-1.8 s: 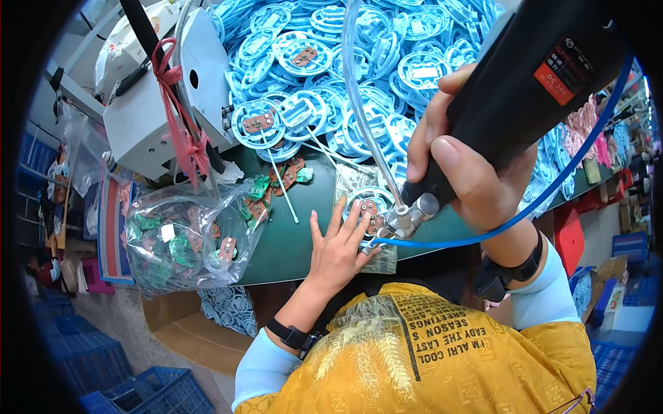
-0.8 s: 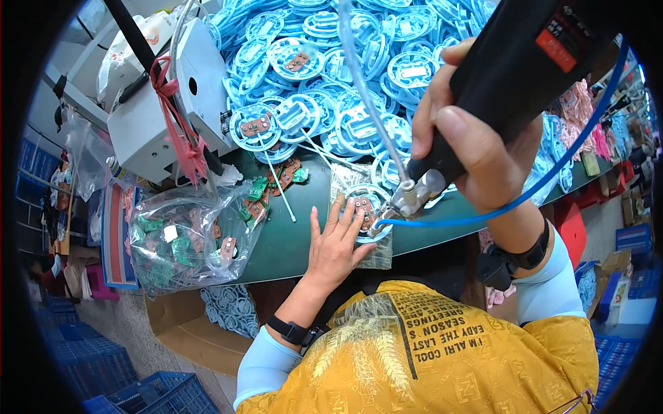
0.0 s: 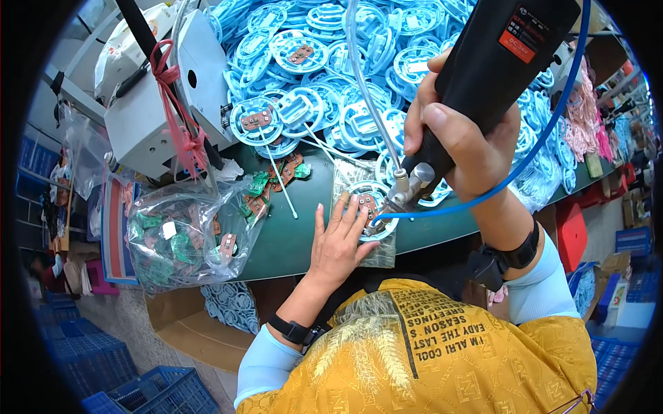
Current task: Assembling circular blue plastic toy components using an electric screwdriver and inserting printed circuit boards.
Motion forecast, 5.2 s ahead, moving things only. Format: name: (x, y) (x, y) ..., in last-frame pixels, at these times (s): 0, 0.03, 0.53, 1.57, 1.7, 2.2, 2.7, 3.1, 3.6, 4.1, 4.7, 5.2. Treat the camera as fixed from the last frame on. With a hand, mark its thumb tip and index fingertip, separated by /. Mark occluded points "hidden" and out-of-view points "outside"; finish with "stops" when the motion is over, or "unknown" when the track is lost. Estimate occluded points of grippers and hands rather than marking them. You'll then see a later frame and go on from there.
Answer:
black electric screwdriver: (482, 83) (482, 82) (556, 78) (506, 31) stops
blue plastic ring with circuit board and stick: (369, 210) (369, 210) (370, 209) (333, 148) (337, 157) (358, 133) (361, 126) (371, 149) stops
blue plastic ring with circuit board and stick: (256, 121) (256, 121) (256, 121) (256, 121) (260, 108) (268, 107) stops
blue plastic ring housing: hidden hidden hidden hidden hidden hidden hidden (430, 182) (428, 186) (448, 192) (370, 210) (381, 212)
right hand: (428, 113)/(429, 58) (427, 113)/(428, 59) (511, 91)/(505, 26) (419, 195)/(421, 185) (348, 220)/(338, 204) (348, 137)/(333, 116) (354, 188)/(344, 151) (394, 215)/(386, 197) (442, 208)/(450, 183) (447, 210)/(450, 180) (394, 219)/(394, 194) (406, 225)/(406, 196)

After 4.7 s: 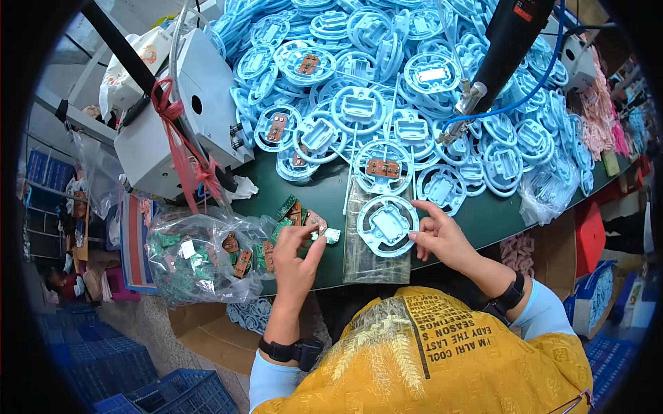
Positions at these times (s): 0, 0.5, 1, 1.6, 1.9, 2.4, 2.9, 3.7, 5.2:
blue plastic ring housing: (387, 225) (398, 226) (395, 225) (396, 225) (392, 228) (387, 232) (385, 237) (376, 242) (389, 233)
small brown circuit board: hidden (354, 246) (361, 258) (330, 251) (330, 251) (330, 259) (381, 237) (372, 239) (385, 232)
left hand: (324, 240)/(316, 228) (351, 243)/(347, 236) (357, 271)/(363, 263) (317, 255)/(320, 245) (324, 257)/(326, 248) (331, 264)/(330, 257) (377, 241)/(382, 232) (370, 257)/(374, 236) (384, 256)/(382, 233)
right hand: (410, 235)/(411, 208) (423, 240)/(423, 211) (430, 243)/(416, 221) (429, 244)/(412, 226) (424, 244)/(409, 232) (421, 246)/(407, 238) (414, 259)/(400, 249) (533, 195)/(535, 192) (430, 249)/(416, 237)

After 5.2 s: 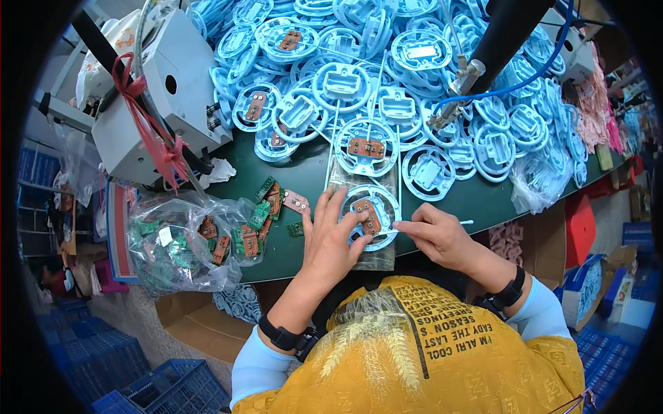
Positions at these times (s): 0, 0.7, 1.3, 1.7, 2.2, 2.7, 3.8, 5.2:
black electric screwdriver: (502, 34) (502, 34) (502, 34) (502, 34) (502, 34) (504, 22) (396, 87) (332, 32)
thin light blue plastic stick: (440, 224) (435, 213) (426, 214) (423, 213) stops
left hand: (366, 241)/(363, 217) (374, 253)/(357, 220) stops
right hand: (415, 234)/(399, 222) (422, 218)/(422, 212) (413, 221)/(410, 216) (407, 221)/(405, 217) (404, 224)/(401, 217) (489, 73)/(489, 32) (430, 106)/(411, 29) (377, 96)/(379, 17)

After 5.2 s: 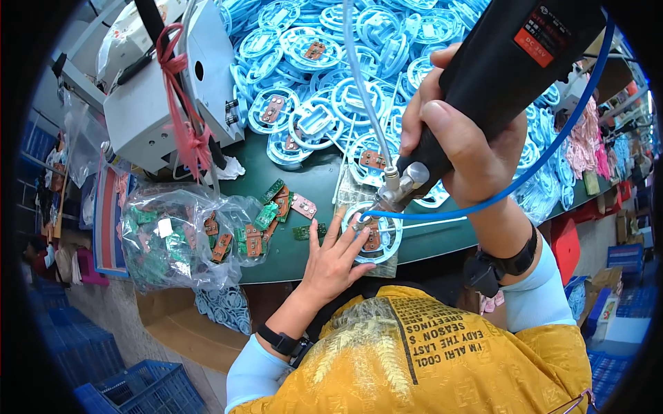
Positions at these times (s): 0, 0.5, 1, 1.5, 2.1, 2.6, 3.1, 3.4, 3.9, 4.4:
black electric screwdriver: (495, 78) (478, 72) (533, 85) (511, 116) (559, 116) (520, 116) (500, 113) (509, 98) (548, 114) (527, 67)
blue plastic ring housing: (373, 233) (372, 233) (372, 225) (369, 216) (370, 216) (371, 217) (369, 217) (368, 215) (369, 220) (259, 176)
small brown circuit board: (370, 236) (370, 236) (371, 229) (369, 215) (370, 216) (371, 217) (369, 217) (368, 214) (364, 220) (259, 176)
left hand: (369, 268)/(367, 230) (369, 268)/(368, 230) (371, 260)/(367, 223) (373, 252)/(367, 216) (369, 252)/(367, 217) (375, 251)/(369, 219) (374, 253)/(368, 217) (371, 250)/(367, 214) (342, 233)/(359, 216) (275, 189)/(269, 170)
right hand: (428, 110)/(431, 48) (411, 106)/(416, 52) (484, 87)/(467, 23) (435, 155)/(439, 81) (476, 152)/(474, 71) (444, 151)/(448, 82) (430, 153)/(438, 86) (439, 144)/(440, 74) (512, 128)/(521, 97) (511, 155)/(521, 141)

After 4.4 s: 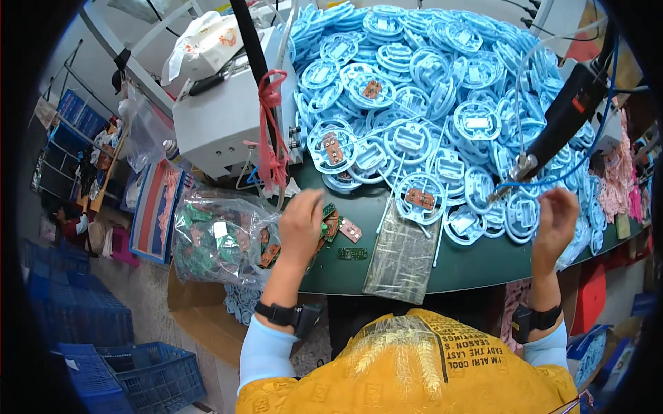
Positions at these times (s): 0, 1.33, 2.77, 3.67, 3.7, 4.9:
blue plastic ring housing: (464, 223) (419, 250) (405, 265) (406, 267) (406, 267) (399, 267)
small brown circuit board: hidden (379, 268) (397, 262) (399, 268) (399, 268) (391, 267)
left hand: (326, 211)/(323, 194) (374, 271)/(378, 262) (392, 266)/(398, 257) (395, 273)/(400, 265) (394, 272)/(399, 264) (385, 300)/(388, 267)
right hand: (541, 202)/(551, 189) (440, 279)/(429, 268) (425, 271)/(422, 263) (423, 272)/(422, 265) (423, 272)/(422, 265) (550, 245)/(550, 241)

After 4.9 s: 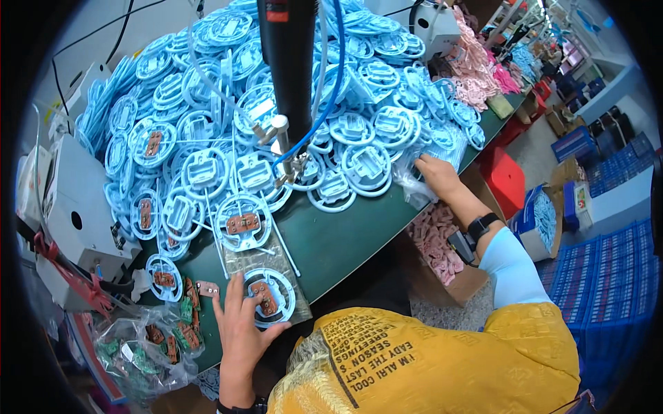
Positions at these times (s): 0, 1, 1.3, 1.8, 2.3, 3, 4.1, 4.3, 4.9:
black electric screwdriver: (290, 62) (290, 62) (290, 62) (290, 62) (290, 62) (307, 51) (207, 170) (186, 185) (174, 166)
thin light blue plastic stick: hidden (319, 267) (311, 272) (310, 266) (308, 265) (298, 278) stops
left hand: (283, 328)/(259, 301) (294, 315)/(263, 296) (294, 314)/(263, 296) unknown
right hand: (423, 169)/(420, 166) (305, 279)/(294, 274) (304, 280)/(294, 275) (307, 278)/(300, 270) (304, 277)/(300, 272) (286, 85)/(277, 60) (186, 256)/(158, 193) (178, 263)/(150, 202) (153, 231)/(138, 171)

